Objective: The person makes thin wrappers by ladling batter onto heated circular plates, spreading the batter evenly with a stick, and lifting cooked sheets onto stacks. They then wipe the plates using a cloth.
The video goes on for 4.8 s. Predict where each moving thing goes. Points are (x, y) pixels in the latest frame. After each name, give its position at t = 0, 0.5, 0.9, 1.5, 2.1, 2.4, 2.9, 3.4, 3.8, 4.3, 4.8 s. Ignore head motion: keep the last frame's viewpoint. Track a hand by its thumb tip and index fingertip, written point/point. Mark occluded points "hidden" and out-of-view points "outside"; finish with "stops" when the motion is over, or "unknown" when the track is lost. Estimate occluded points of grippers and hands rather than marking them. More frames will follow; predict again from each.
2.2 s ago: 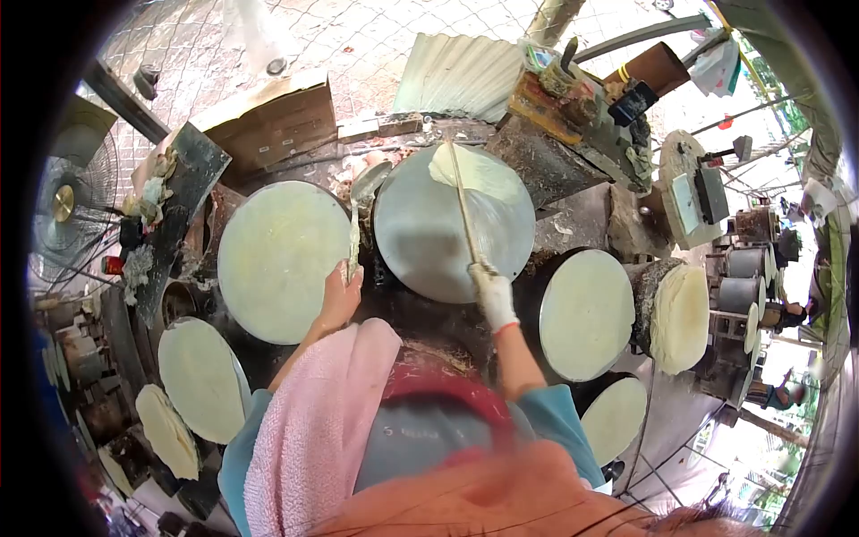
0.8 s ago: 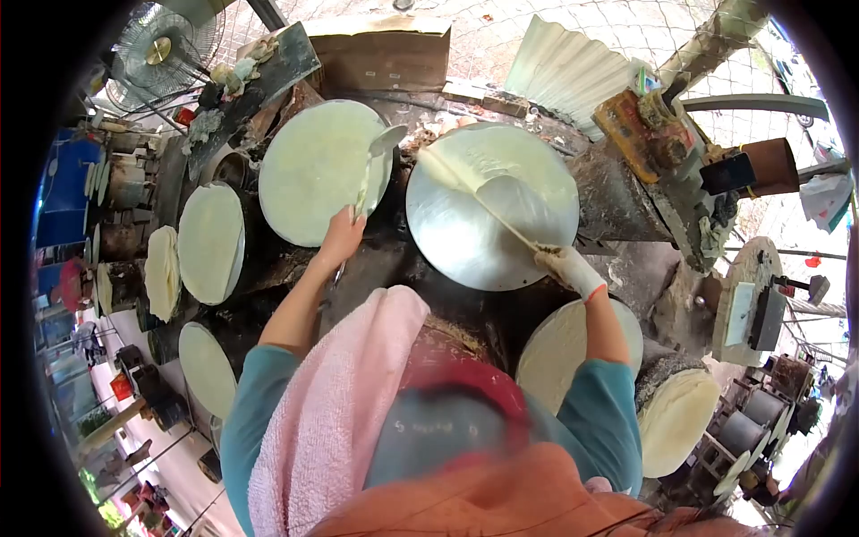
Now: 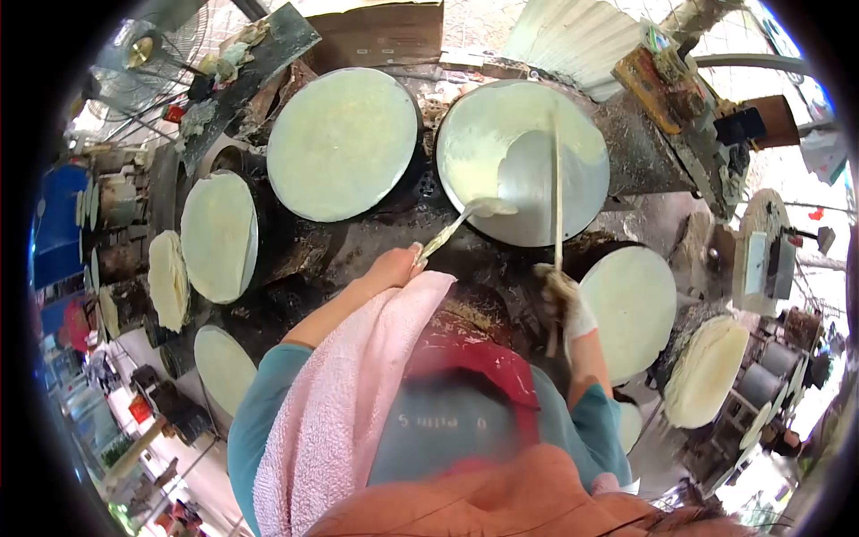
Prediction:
metal ladle: (454, 226) (344, 196) (332, 189) (379, 212) (405, 218) (378, 240) (408, 218) (422, 208) (456, 179) (482, 183) (449, 198)
long wooden spreading stick: (558, 215) (482, 192) (511, 194) (536, 221) (571, 196) (593, 134) (574, 213) (582, 225) (565, 211) (505, 229) (528, 219)
left hand: (421, 262)/(413, 251) (330, 246)/(332, 240) (329, 244)/(330, 244) (381, 269)/(381, 271) (409, 278)/(409, 281) (389, 299)/(388, 300) (416, 272)/(415, 273) (428, 259)/(423, 270) (459, 212)/(452, 223) (487, 204)/(488, 207) (433, 208)/(447, 215)
right hand: (552, 277)/(545, 270) (462, 216)/(456, 220) (487, 242)/(488, 252) (533, 263)/(530, 269) (566, 261)/(585, 254) (607, 169)/(620, 172) (567, 273)/(561, 274) (580, 266)/(575, 263) (574, 256)/(571, 248) (492, 277)/(489, 274) (540, 267)/(536, 262)

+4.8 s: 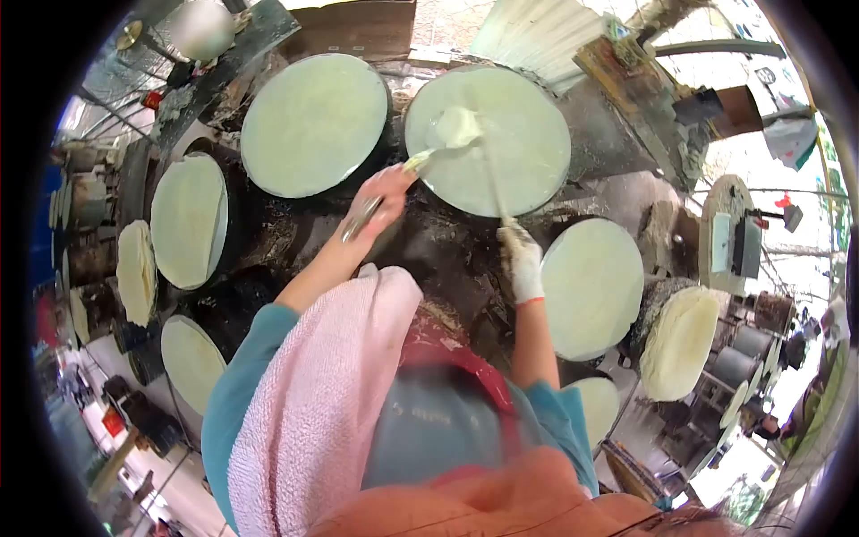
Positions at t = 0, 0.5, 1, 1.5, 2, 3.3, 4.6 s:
metal ladle: (419, 160) (190, 232) (177, 411) (231, 475) (260, 504) (257, 508) (234, 483)
long wooden spreading stick: (494, 185) (404, 183) (189, 301) (148, 299) (151, 416) (155, 448) (108, 292)
thin round wrapper: (187, 220) (187, 220) (171, 236) (152, 250) (127, 398) hidden hidden
thin round wrapper: (192, 362) (192, 362) (192, 362) (192, 362) (192, 362) (153, 391) (136, 280)
left hand: (403, 170)/(416, 175) (195, 260)/(209, 263) (186, 421)/(191, 413) (243, 482)/(236, 472) (270, 507)/(264, 500) (262, 510)/(258, 503) (242, 483)/(245, 480)
right hand: (507, 229)/(503, 227) (435, 241)/(434, 233) (200, 254)/(183, 257) (140, 230)/(130, 237) (135, 390)/(131, 386) (135, 420)/(129, 421) (122, 301)/(120, 284)

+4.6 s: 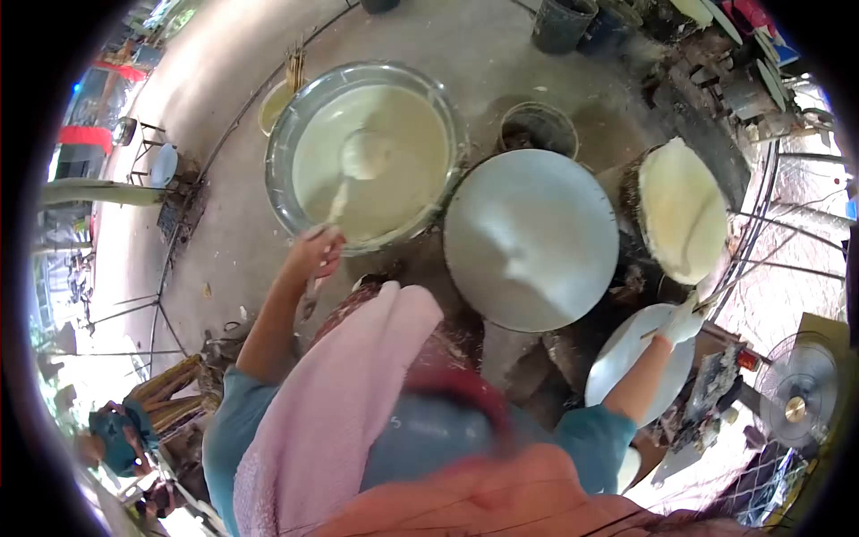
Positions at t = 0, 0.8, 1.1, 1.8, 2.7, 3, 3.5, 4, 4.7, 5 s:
metal ladle: (341, 199) (360, 234) (318, 276) (241, 127) (549, 226) (530, 164) (475, 155) (421, 201) (435, 228) (427, 239)
long wooden spreading stick: (725, 285) (379, 305) (356, 326) (465, 319) (578, 307) (579, 294) (548, 270) (571, 260) (557, 268) (570, 263)
left hand: (336, 232)/(339, 245) (352, 243)/(351, 256) (315, 275)/(321, 288) (243, 164)/(248, 183) (529, 255)/(528, 234) (497, 215)/(500, 189) (454, 206)/(453, 201) (418, 242)/(421, 248) (433, 272)/(427, 281) (429, 276)/(423, 288)
right hand: (698, 292)/(707, 298) (364, 368)/(379, 359) (347, 387)/(355, 378) (402, 374)/(422, 367) (537, 354)/(544, 345) (534, 334)/(540, 327) (527, 319)/(521, 320) (578, 330)/(575, 319) (581, 318)/(576, 305) (591, 312)/(585, 297)

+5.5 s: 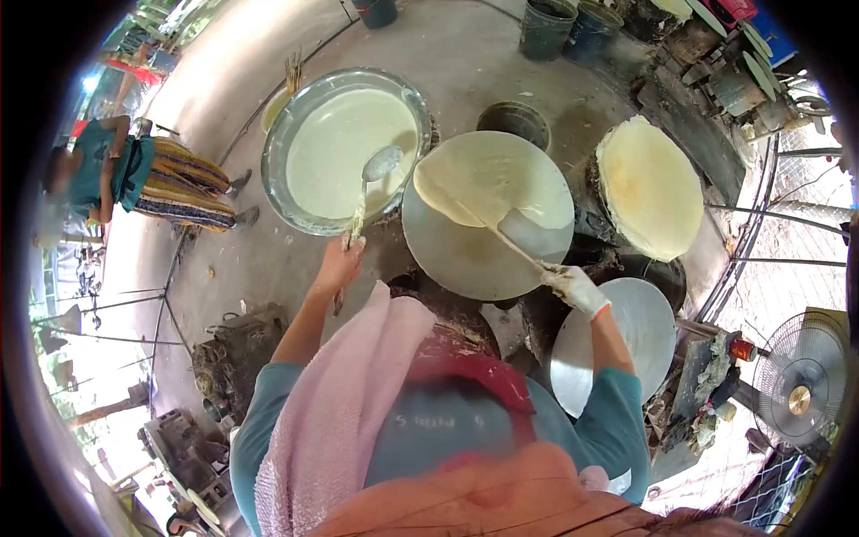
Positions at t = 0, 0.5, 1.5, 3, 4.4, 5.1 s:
metal ladle: (360, 208) (387, 194) (285, 179) (320, 254) (461, 210) (533, 204)
long wooden spreading stick: (505, 239) (531, 234) (400, 207) (526, 240) (496, 281) (480, 299)
left hand: (361, 238)/(358, 248) (382, 215)/(372, 215) (289, 228)/(291, 226) (327, 288)/(326, 297) (457, 228)/(450, 234) (514, 211)/(512, 234)
right hand: (544, 279)/(539, 268) (564, 268)/(563, 251) (385, 241)/(381, 246) (532, 303)/(555, 293) (447, 319)/(447, 314) (455, 335)/(468, 333)

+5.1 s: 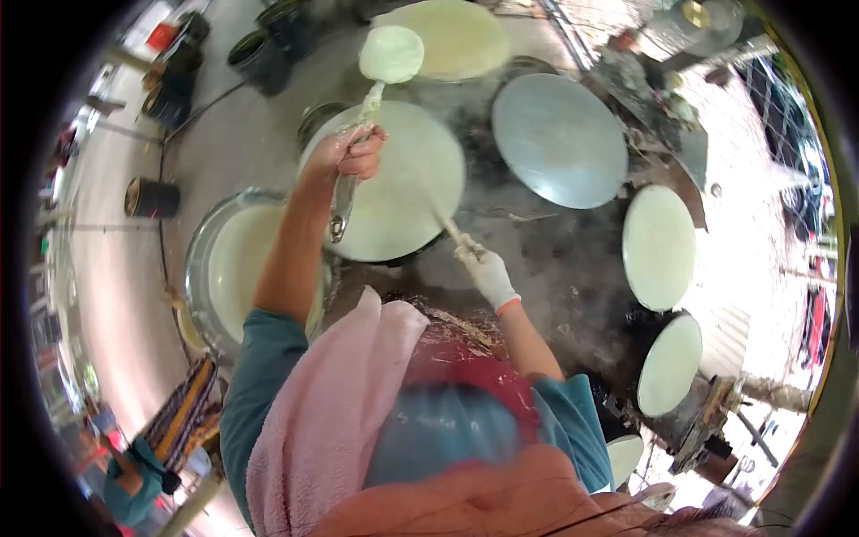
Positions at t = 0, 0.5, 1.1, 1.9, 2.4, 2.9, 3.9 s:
metal ladle: (370, 105) (605, 125) (535, 59) (491, 127) (491, 149) (493, 159) (532, 202)
long wooden spreading stick: (440, 217) (626, 151) (615, 153) (601, 129) (583, 139) (594, 148) (597, 183)
left hand: (367, 123)/(385, 134) (610, 137)/(604, 146) (545, 94)/(536, 94) (509, 168)/(499, 171) (508, 186)/(507, 195) (512, 191)/(505, 197) (520, 241)/(513, 239)
right hand: (460, 256)/(466, 247) (624, 209)/(629, 202) (612, 194)/(608, 192) (622, 169)/(618, 177) (622, 176)/(614, 179) (631, 157)/(621, 154) (640, 206)/(630, 197)

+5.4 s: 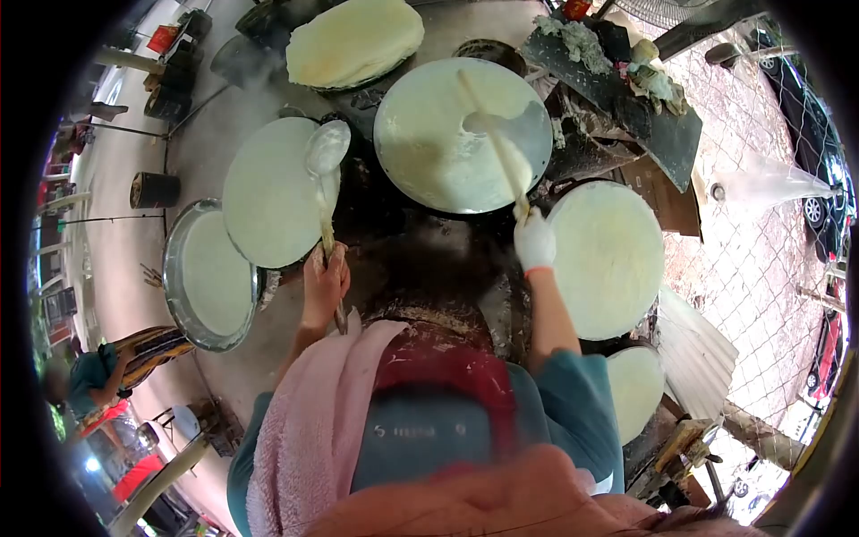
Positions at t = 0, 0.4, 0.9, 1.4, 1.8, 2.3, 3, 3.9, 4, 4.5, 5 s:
metal ladle: (325, 208) (347, 194) (343, 202) (384, 188) (427, 113) (429, 153) (366, 149) (531, 415) (543, 447) (567, 491) (548, 522)
long wooden spreading stick: (497, 148) (513, 133) (494, 85) (530, 183) (507, 172) (506, 194) (476, 177) (568, 495) (578, 497) outside outside
thin round wrapper: hidden hidden hidden hidden hidden hidden hidden (525, 512) (525, 512) (525, 504) outside
left hand: (340, 246)/(345, 254) (362, 234)/(363, 244) (357, 240)/(358, 245) (397, 222)/(401, 230) (432, 129)/(429, 140) (438, 171)/(436, 177) (351, 166)/(368, 172) (509, 406)/(509, 422) (524, 440)/(523, 453) (561, 487)/(552, 494) (548, 517)/(539, 520)
right hand: (522, 212)/(528, 217) (528, 198)/(550, 188) (521, 155)/(532, 140) (536, 225)/(529, 226) (524, 229)/(518, 231) (506, 246)/(504, 241) (496, 244)/(496, 235) (518, 494)/(519, 500) (532, 492)/(533, 502) (489, 521)/(483, 523) outside

